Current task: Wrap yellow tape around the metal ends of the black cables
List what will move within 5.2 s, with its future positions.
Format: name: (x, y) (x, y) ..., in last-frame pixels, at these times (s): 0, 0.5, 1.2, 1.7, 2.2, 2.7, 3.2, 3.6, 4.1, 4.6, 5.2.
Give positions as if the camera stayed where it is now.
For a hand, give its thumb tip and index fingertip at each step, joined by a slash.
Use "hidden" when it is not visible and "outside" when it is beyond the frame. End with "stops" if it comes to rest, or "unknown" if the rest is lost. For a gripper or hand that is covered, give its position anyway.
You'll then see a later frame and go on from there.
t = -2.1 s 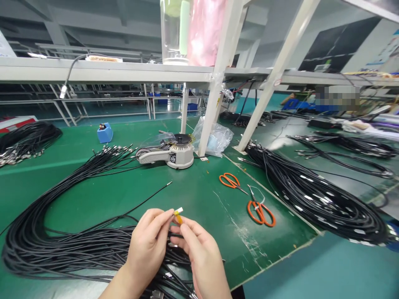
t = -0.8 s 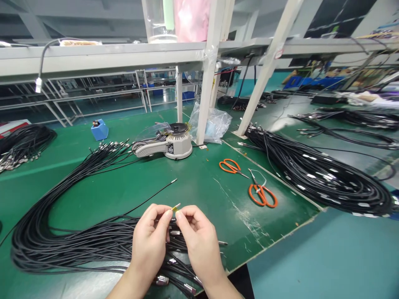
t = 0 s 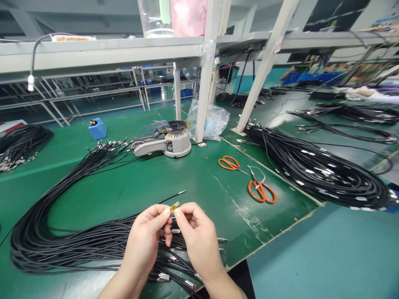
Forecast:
black cable with metal plug: (173, 208) (174, 212) (174, 231) (192, 222) (195, 223) (195, 222) (200, 225) (198, 225) (201, 231) (205, 227) (201, 228)
piece of yellow tape: (173, 208) (174, 212) (175, 232) (187, 227) (196, 223) (197, 221) (201, 225) (200, 225) hidden hidden hidden
left hand: (174, 207)/(172, 216) (176, 211)/(173, 223) (178, 230)/(174, 242) (190, 226)/(196, 229) (170, 216)/(179, 214) (166, 223)/(174, 227) (197, 226)/(201, 216) (195, 223)/(196, 237) (199, 228)/(201, 242) (202, 225)/(204, 234) (196, 228)/(202, 233)
right hand: (176, 209)/(175, 216) (178, 213)/(177, 220) (180, 225)/(176, 228) (195, 221)/(197, 228) (199, 219)/(201, 228) (202, 217)/(203, 224) (203, 220)/(205, 229) (204, 221)/(205, 227) (203, 226)/(206, 234) (211, 218)/(208, 222) (208, 231)/(201, 225)

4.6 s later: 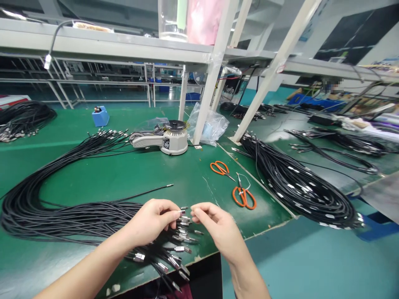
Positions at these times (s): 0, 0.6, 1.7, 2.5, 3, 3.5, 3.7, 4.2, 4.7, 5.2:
black cable with metal plug: hidden hidden (165, 190) (158, 186) (154, 183) (160, 191) (160, 193) (163, 204) (161, 204) (159, 203)
piece of yellow tape: hidden hidden hidden (169, 132) (168, 174) (162, 198) (162, 200) (164, 208) (161, 207) (161, 206)
left hand: (182, 213)/(183, 222) (177, 215)/(182, 221) (161, 189)/(167, 188) unknown
right hand: (192, 209)/(189, 212) (187, 219)/(181, 213) (192, 136)/(189, 140) (168, 128)/(169, 130) (166, 169)/(167, 176) (163, 196)/(164, 204) (161, 196)/(162, 206) (160, 207)/(161, 217) (158, 205)/(161, 217) (158, 205)/(162, 218)

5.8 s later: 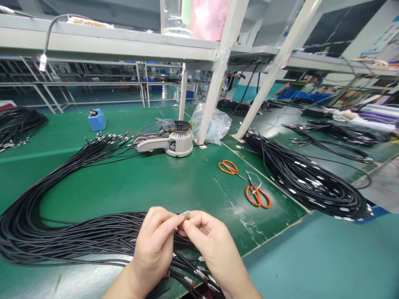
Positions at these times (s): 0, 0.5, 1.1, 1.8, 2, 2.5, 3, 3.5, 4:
black cable with metal plug: (183, 215) (183, 214) (180, 216) (182, 214) (183, 214) (181, 215) (180, 214) (177, 214) (176, 212)
piece of yellow tape: (186, 218) (183, 218) (182, 220) (184, 217) (183, 218) (184, 220) (181, 216) (177, 215) (175, 212)
left hand: (174, 222)/(188, 216) (172, 220)/(185, 212) (172, 223)/(185, 223) (172, 223)/(187, 216) (172, 223)/(185, 213) (175, 219)/(182, 217) (173, 220)/(179, 214) (172, 215)/(175, 225) (173, 212)/(172, 224)
right hand: (180, 218)/(187, 232) (180, 219)/(184, 230) (179, 220)/(185, 232) (179, 218)/(185, 232) (178, 218)/(183, 231) (189, 224)/(181, 221) (181, 219)/(183, 222) (180, 217)/(178, 223) (177, 214)/(176, 220)

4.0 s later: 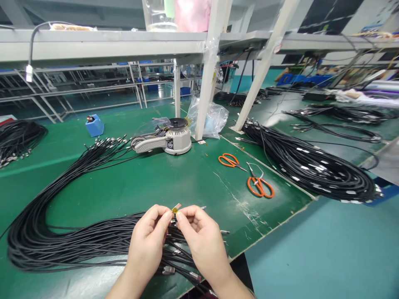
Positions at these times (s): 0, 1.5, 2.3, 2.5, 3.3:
black cable with metal plug: (175, 209) (161, 210) (188, 219) (193, 222) (194, 224)
piece of yellow tape: (175, 210) (161, 210) (189, 221) (195, 222) (195, 225)
left hand: (173, 210)/(173, 222) (162, 210)/(153, 229) (180, 219)/(185, 226) (159, 222)/(167, 214) (191, 223)/(191, 233)
right hand: (177, 211)/(176, 217) (176, 204)/(169, 212) (192, 213)/(191, 218) (197, 216)/(196, 220) (199, 218)/(200, 225)

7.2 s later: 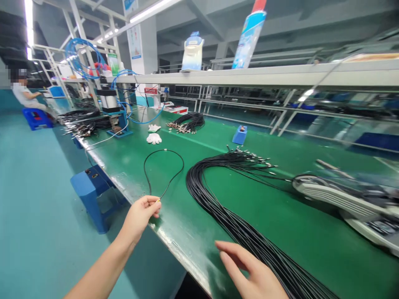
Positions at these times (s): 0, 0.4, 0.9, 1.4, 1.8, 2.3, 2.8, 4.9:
black cable with yellow-taped plug: (163, 150) (175, 154) (194, 159) (220, 167) (223, 167) (228, 168) (229, 169) (340, 198)
left hand: (163, 203)/(161, 202) (212, 233)/(209, 231) (219, 229)/(229, 211) (267, 248)/(276, 244) (283, 255)/(291, 258) (281, 257)/(295, 262) (287, 267)/(303, 267) unknown

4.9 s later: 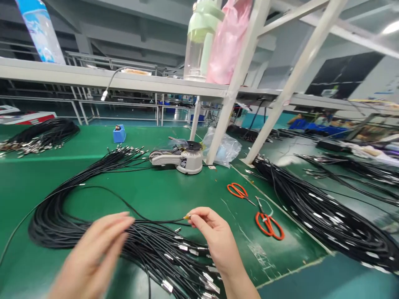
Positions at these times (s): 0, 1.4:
black cable with yellow-taped plug: (65, 187) (75, 185)
right hand: (191, 213)/(191, 215) (176, 219)/(173, 220)

